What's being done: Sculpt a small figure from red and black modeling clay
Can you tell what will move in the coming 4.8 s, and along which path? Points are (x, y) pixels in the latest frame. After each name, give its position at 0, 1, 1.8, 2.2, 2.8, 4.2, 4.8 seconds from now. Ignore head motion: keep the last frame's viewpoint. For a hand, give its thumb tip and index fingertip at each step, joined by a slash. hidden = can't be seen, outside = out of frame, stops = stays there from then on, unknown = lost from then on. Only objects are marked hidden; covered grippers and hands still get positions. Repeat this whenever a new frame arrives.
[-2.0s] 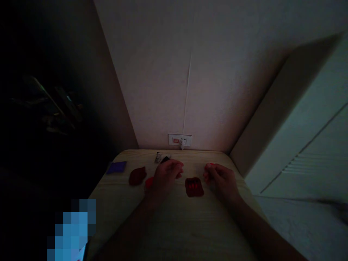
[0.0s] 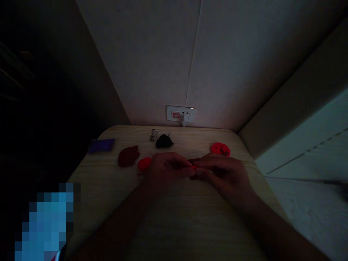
left hand: (196, 171)/(190, 167) (194, 169)/(192, 167) (194, 171)/(197, 168) (193, 166)/(194, 165) (192, 164)/(192, 162) (196, 166)/(195, 165) (196, 165)/(192, 165)
right hand: (195, 172)/(192, 168) (194, 169)/(192, 168) (193, 172)/(198, 171) (193, 172)/(195, 166) (196, 167)/(196, 162) (197, 167)/(197, 161) (196, 169)/(194, 166)

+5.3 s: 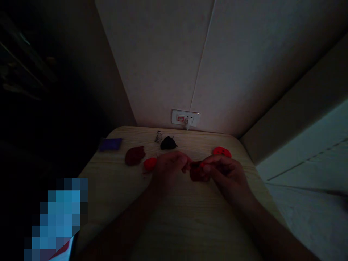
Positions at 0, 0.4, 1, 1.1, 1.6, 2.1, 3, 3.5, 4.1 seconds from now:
small red clay piece: (202, 165) (199, 163) (191, 167) (192, 168) hidden hidden hidden hidden hidden
bright red clay lump in clear wrapper: (150, 164) (150, 164) (151, 163) (161, 167) (187, 177) (185, 179) (185, 184) (184, 184) (184, 188)
left hand: (188, 156)/(191, 162) (155, 150)/(157, 147) (159, 165)/(154, 156) (168, 171)/(161, 159) (193, 187)/(185, 170) (192, 187)/(183, 173) (190, 191)/(185, 179) (191, 192)/(186, 179) (191, 195)/(186, 187)
right hand: (203, 167)/(203, 166) (202, 161)/(195, 162) (195, 169)/(188, 168) (195, 170)/(187, 168) (195, 179)/(191, 177) (193, 176)/(191, 180) (193, 181)/(194, 186) (191, 185)/(184, 181) (192, 187)/(193, 190)

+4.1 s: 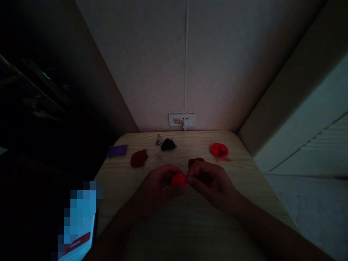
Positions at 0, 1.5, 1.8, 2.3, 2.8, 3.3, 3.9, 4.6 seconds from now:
small red clay piece: hidden (204, 150) (208, 146) (203, 150) (197, 152) (201, 153) (198, 155) (196, 155)
bright red clay lump in clear wrapper: (179, 181) (153, 158) (151, 156) (154, 163) stops
left hand: (187, 186)/(183, 180) (158, 158)/(156, 153) (157, 156)/(154, 152) (158, 163)/(157, 155) (159, 165)/(155, 152) (196, 152)/(198, 157) (200, 157)/(206, 158) (195, 154)/(201, 161)
right hand: (186, 179)/(188, 182) (205, 150)/(203, 148) (210, 143)/(208, 147) (204, 147)/(203, 150) (203, 150)/(204, 150) (204, 151)/(204, 153) (201, 157)/(198, 155) (202, 161)/(195, 156)

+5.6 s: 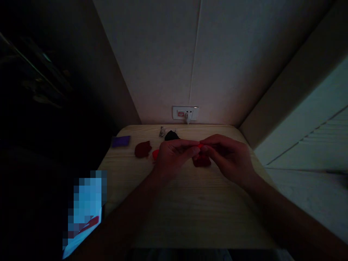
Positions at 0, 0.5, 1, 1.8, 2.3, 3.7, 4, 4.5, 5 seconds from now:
small red clay piece: (201, 146) (197, 154) (195, 156) (194, 156) (194, 157) stops
left hand: (202, 148)/(200, 144) (198, 155)/(196, 154) (196, 159)/(192, 154) (196, 158)/(192, 155) (195, 158)/(191, 156) (196, 160)/(193, 156) (195, 159)/(191, 156) (196, 159)/(193, 155) (197, 161)/(191, 158)
right hand: (202, 148)/(199, 146) (197, 158)/(198, 160) (197, 161)/(196, 155) (196, 162)/(194, 158) (196, 162)/(194, 156) (197, 162)/(196, 159) (195, 161)/(194, 155) (198, 158)/(195, 156) (198, 159)/(195, 159)

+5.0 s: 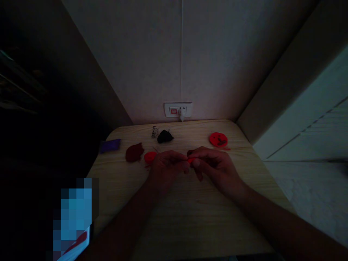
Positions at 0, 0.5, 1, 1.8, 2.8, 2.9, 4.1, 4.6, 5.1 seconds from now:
right hand: (192, 162)/(189, 161) (191, 165)/(189, 165) (191, 164)/(189, 171) (191, 165)/(189, 156) (191, 162)/(188, 160) (191, 161)/(188, 160) (191, 162)/(191, 159) (192, 163)/(187, 160) (191, 162)/(189, 158)

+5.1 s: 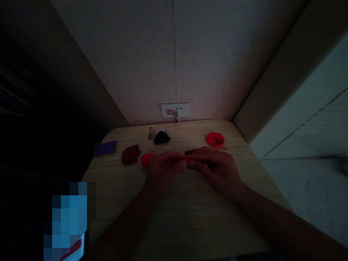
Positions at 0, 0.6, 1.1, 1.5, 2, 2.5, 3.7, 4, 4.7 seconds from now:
small red clay piece: (187, 159) (189, 162) (189, 165) (188, 167) stops
left hand: (187, 162)/(184, 159) (187, 163)/(183, 160) (189, 165)/(182, 162) (189, 167)/(183, 163) (187, 167)/(182, 163) (189, 170)/(183, 163) (186, 165)/(185, 169) (188, 167)/(187, 169) (177, 155)/(185, 166)
right hand: (188, 164)/(186, 159) (188, 168)/(190, 163) (188, 172)/(190, 165) (187, 176)/(187, 168) (188, 175)/(189, 167) (186, 178)/(188, 168) (188, 176)/(190, 166) (188, 177)/(188, 167) (190, 173)/(192, 168)

